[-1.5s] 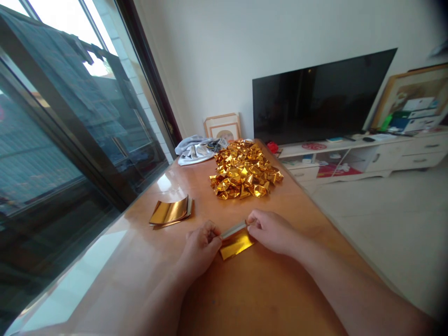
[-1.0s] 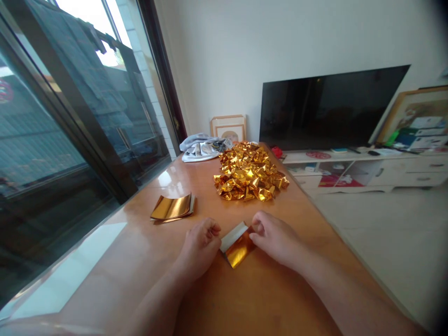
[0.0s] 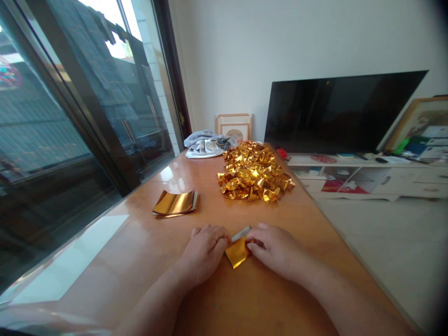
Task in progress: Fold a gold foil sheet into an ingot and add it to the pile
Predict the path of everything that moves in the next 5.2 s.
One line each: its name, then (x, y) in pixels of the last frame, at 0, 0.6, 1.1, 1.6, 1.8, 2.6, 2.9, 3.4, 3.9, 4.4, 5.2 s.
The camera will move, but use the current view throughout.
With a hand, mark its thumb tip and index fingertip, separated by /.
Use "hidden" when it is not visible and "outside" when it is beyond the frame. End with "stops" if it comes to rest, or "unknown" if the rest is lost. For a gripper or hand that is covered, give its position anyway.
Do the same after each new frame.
left hand: (226, 239)/(231, 247) (227, 251)/(233, 252) (225, 251)/(234, 251) (225, 251)/(235, 251) (224, 252)/(235, 251) (225, 251)/(236, 251) (226, 252)/(235, 250) (225, 253)/(232, 252) (223, 257)/(229, 254) (220, 253)/(226, 255) (223, 248)/(220, 254)
right hand: (252, 246)/(251, 252) (256, 240)/(252, 245) (255, 243)/(252, 244) (242, 265)/(240, 264) (239, 266)/(238, 264) (238, 271)/(238, 265) (234, 269)/(238, 269) (238, 261)/(241, 266) (242, 246)/(246, 254) (243, 247)/(246, 254) (241, 243)/(245, 250)

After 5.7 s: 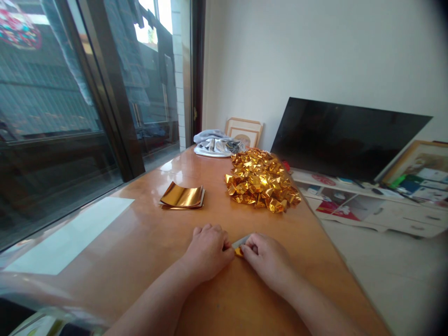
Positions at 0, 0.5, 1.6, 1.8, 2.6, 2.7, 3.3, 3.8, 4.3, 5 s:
gold foil sheet: (239, 247) (239, 247) (247, 243) (250, 244) (252, 248) (251, 248) (254, 248) (255, 246) (256, 246) (252, 246)
left hand: (230, 249)/(226, 254) (230, 249)/(226, 253) (231, 249)/(241, 250) (231, 250)/(241, 251) (231, 249)/(241, 250) (231, 249)/(241, 250) (232, 250)/(246, 247) (239, 248)/(242, 246) (232, 248)/(241, 243) (234, 247)/(242, 245)
right hand: (246, 248)/(250, 256) (246, 247)/(250, 255) (257, 265)/(238, 257) (258, 270)/(238, 259) (276, 273)/(266, 282) (270, 264)/(261, 270) (259, 281)/(249, 268) (260, 281)/(248, 265) (261, 284)/(251, 268) (249, 275)/(240, 266)

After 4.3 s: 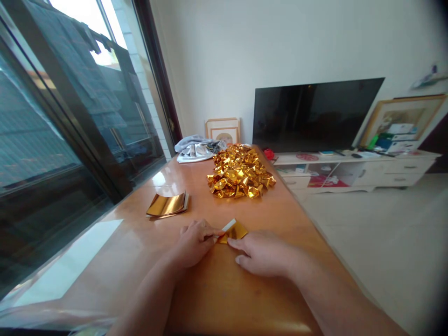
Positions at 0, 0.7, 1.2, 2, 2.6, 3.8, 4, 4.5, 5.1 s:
gold foil sheet: (234, 231) (231, 233) (232, 234) (229, 235) (230, 243) (231, 236) stops
left hand: (215, 239)/(224, 233) (216, 238)/(225, 234) (215, 238)/(225, 236) (213, 239)/(213, 239) (212, 231)/(215, 227) (222, 246)/(228, 248) (222, 247)/(227, 248) (226, 247)/(225, 249) (228, 237)/(224, 246)
right hand: (238, 261)/(232, 252) (227, 256)/(223, 252) (242, 255)/(251, 262) (240, 223)/(237, 225) (239, 238)/(236, 229) (245, 237)/(240, 239) (248, 242)/(242, 245) stops

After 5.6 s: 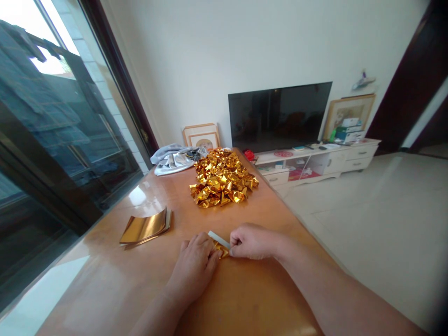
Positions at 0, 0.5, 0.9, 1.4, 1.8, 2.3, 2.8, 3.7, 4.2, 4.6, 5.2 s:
left hand: (219, 251)/(214, 260) (215, 250)/(214, 261) (215, 253)/(213, 262) (214, 252)/(213, 260) (214, 254)/(218, 255) (215, 255)/(227, 254) (215, 257)/(226, 253) (216, 257)/(226, 253) (217, 257)/(227, 252) (212, 254)/(225, 250) (210, 260)/(220, 255)
right hand: (235, 254)/(238, 257) (236, 251)/(239, 257) (236, 251)/(242, 257) (238, 253)/(241, 258) (238, 252)/(237, 254) (239, 252)/(237, 251) (238, 265)/(229, 266) (256, 269)/(235, 257) (235, 251)/(235, 256) (236, 258)/(237, 262) (228, 260)/(233, 265)

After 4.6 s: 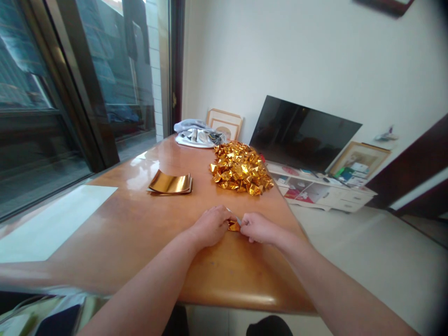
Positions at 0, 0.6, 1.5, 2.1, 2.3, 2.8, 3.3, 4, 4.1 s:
right hand: (244, 234)/(246, 238) (238, 233)/(243, 238) (231, 230)/(239, 236) (229, 229)/(237, 231) (229, 228)/(236, 230) (229, 229)/(234, 230) (246, 218)/(249, 224) (240, 226)/(241, 225) (240, 226)/(240, 225)

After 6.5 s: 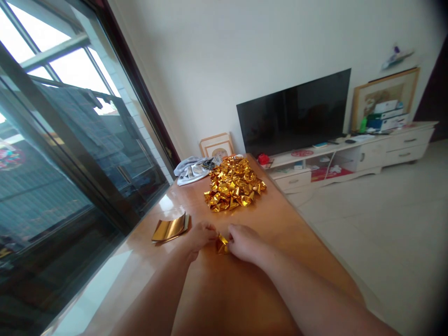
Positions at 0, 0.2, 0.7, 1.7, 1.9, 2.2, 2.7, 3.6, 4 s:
gold foil sheet: (222, 244) (217, 233) (218, 227) (218, 229) (217, 229) (217, 228) (218, 229) (220, 232) (223, 232)
left hand: (219, 236)/(216, 236) (213, 225)/(210, 224) (209, 221)/(206, 218) (216, 224)/(220, 230) (214, 222)/(219, 230) (214, 220)/(220, 228) (217, 223)/(222, 228) (223, 227)/(225, 233) (216, 224)/(217, 230)
right hand: (229, 244)/(230, 240) (225, 236)/(229, 236) (224, 225)/(227, 230) (222, 227)/(222, 232) (223, 226)/(225, 232) (226, 225)/(229, 231) (227, 224)/(231, 233) (227, 229)/(231, 233) (229, 228)/(234, 233)

